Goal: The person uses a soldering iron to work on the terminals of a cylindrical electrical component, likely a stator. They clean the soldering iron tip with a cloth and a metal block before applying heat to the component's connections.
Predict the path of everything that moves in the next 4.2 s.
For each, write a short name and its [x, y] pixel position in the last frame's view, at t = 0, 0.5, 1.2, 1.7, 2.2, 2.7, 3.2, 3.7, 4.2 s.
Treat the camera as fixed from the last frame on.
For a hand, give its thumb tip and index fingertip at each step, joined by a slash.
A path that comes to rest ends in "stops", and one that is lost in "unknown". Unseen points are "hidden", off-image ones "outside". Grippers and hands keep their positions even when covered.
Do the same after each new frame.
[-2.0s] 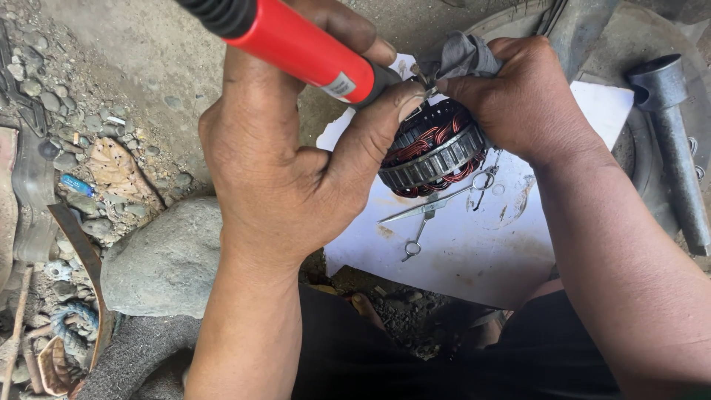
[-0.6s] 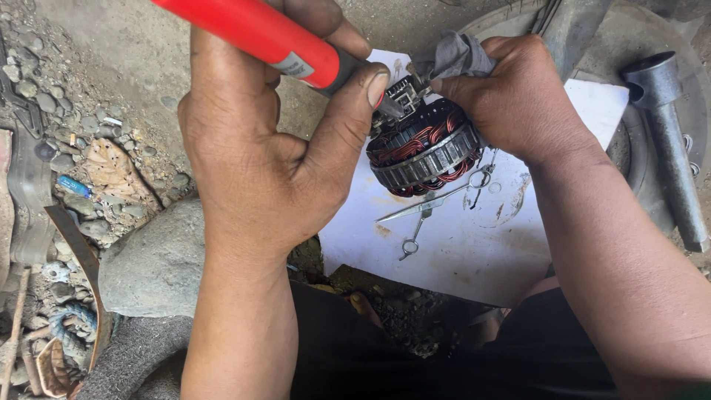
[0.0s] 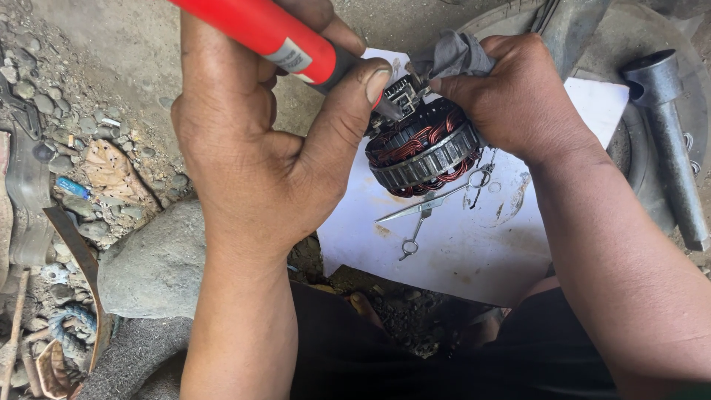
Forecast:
red soldering iron: [283, 42] [289, 32] [287, 25] [285, 25] [291, 29] [292, 32] [296, 34] [310, 39] [322, 49]
left hand: [375, 62]/[294, 18] [362, 30]/outside [356, 18]/outside [359, 13]/outside [363, 14]/outside [358, 28]/[277, 8] [373, 39]/[290, 11] [394, 54]/[293, 9] [417, 75]/[346, 54]

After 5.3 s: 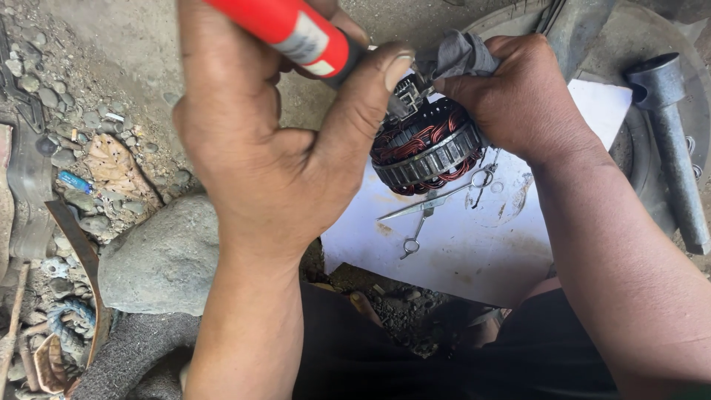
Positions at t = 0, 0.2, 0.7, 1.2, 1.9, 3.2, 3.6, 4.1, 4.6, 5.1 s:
red soldering iron: [300, 36] [308, 33] [302, 34] [310, 40] [315, 54] [283, 46] [297, 42] [247, 41] [284, 41] [278, 49]
left hand: [395, 51]/[295, 8] [399, 52]/[304, 4] [401, 58]/[318, 25] [409, 70]/[338, 41] [414, 76]/[350, 63] [384, 57]/[306, 35] [387, 53]/[296, 24] [337, 31]/[229, 3] [384, 56]/[300, 31] [384, 60]/[312, 50]

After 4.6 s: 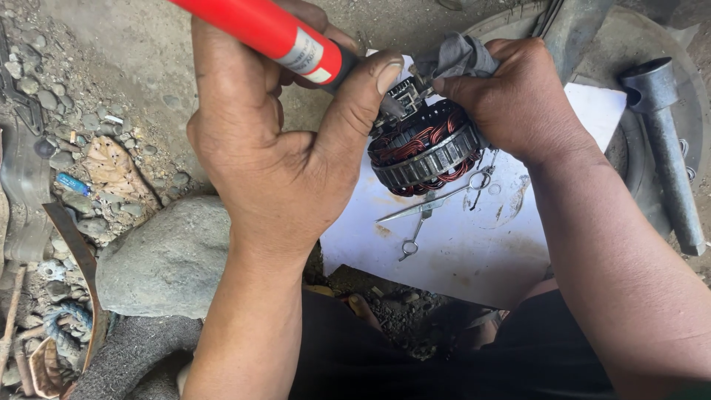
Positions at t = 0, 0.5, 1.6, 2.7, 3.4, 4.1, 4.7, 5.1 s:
red soldering iron: [289, 42] [282, 50] [301, 40] [301, 43] [312, 74] [310, 59] [186, 75] [202, 102]
gray cloth: [463, 57] [465, 56] [462, 57] [462, 57] [464, 56] [462, 57] [465, 58] [469, 70]
left hand: [386, 57]/[305, 33] [386, 61]/[316, 51] [390, 57]/[308, 28] [394, 60]/[312, 39] [409, 89]/[338, 65] [406, 81]/[340, 65] [352, 79]/[232, 35] [337, 88]/[259, 68]
right hand: [434, 84]/[448, 85] [434, 84]/[451, 88] [434, 84]/[458, 92] [434, 84]/[444, 85] [433, 81]/[455, 90] [433, 84]/[457, 92] [438, 85]/[459, 94] [442, 97]/[451, 103]

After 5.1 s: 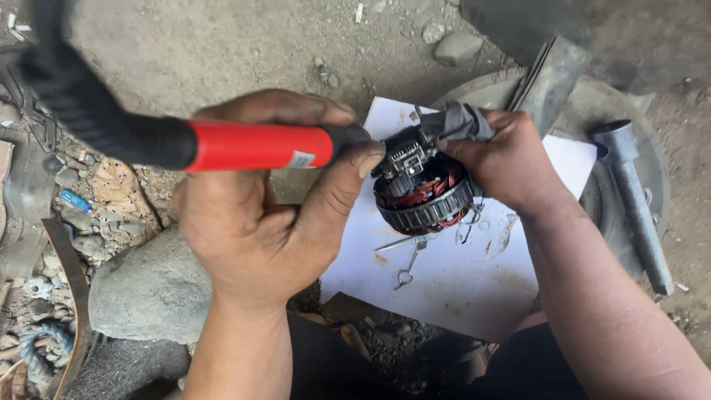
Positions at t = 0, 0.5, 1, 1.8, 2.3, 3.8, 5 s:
red soldering iron: [267, 147] [277, 159] [258, 153] [293, 135] [230, 122] [322, 117] [337, 129]
gray cloth: [463, 122] [468, 131] [464, 120] [478, 106] [463, 108] stops
left hand: [369, 141]/[314, 125] [373, 161]/[313, 141] [365, 160]/[301, 140] [344, 139]/[311, 132] [326, 140]/[269, 116] [390, 134]/[348, 107] [404, 145]/[355, 118]
right hand: [440, 143]/[447, 148] [444, 150]/[450, 156] [440, 141]/[454, 157] [458, 125]/[482, 140] [437, 127]/[450, 134] [441, 132]/[451, 139] [437, 132]/[458, 144]

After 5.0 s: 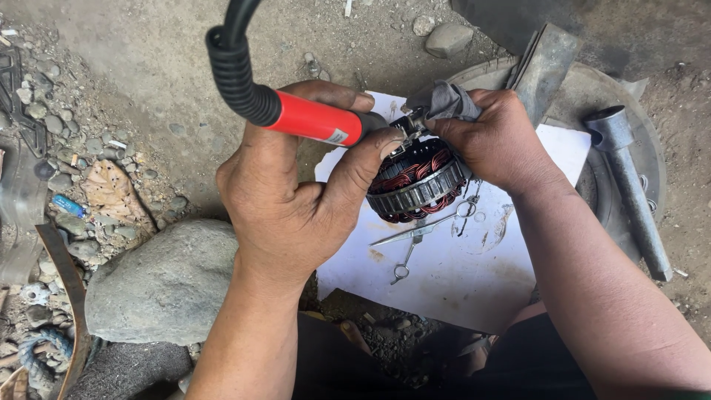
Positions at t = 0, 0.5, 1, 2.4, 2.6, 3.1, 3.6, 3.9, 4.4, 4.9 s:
red soldering iron: [317, 120] [311, 113] [292, 100] [287, 102] [287, 102] [279, 104] [228, 134] [247, 139] [281, 142] [315, 149]
gray cloth: [451, 102] [450, 101] [452, 102] [450, 102] [451, 102] [451, 102] [463, 119] [462, 122] [458, 126] [456, 127]
left hand: [388, 135]/[334, 108] [384, 131]/[332, 105] [378, 116]/[319, 96] [373, 116]/[319, 100] [371, 114]/[317, 95] [368, 116]/[310, 99] [338, 148]/[274, 108] [354, 158]/[291, 114] [375, 166]/[319, 124] [396, 171]/[347, 142]
right hand: [428, 123]/[450, 134] [430, 123]/[448, 136] [428, 122]/[448, 141] [430, 121]/[452, 142] [429, 121]/[455, 143] [431, 120]/[440, 136] [442, 134]/[447, 147] [442, 139]/[438, 138] [438, 143]/[429, 134] [437, 143]/[428, 135]

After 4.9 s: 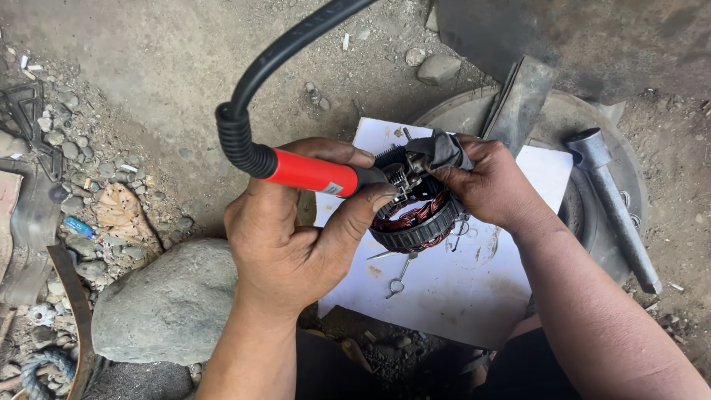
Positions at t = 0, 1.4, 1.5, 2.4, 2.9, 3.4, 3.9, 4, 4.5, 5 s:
red soldering iron: [313, 174] [318, 155] [316, 153] [304, 164] [308, 161] [312, 159] [322, 163] [324, 164] [337, 169] [339, 169]
copper-wound alternator stator: [416, 206] [442, 201] [442, 201] [413, 196] stops
gray cloth: [444, 151] [460, 132] [460, 132] [449, 133] stops
left hand: [383, 192]/[340, 168] [366, 183]/[323, 165] [364, 184]/[322, 160] [374, 171]/[328, 147] [381, 168]/[340, 150] [381, 167]/[343, 146] [382, 169]/[351, 152] [384, 171]/[352, 153] [395, 176]/[354, 154] [397, 176]/[357, 158]
right hand: [427, 165]/[419, 158] [447, 154]/[451, 158] [446, 154]/[450, 160] [428, 147]/[449, 170] stops

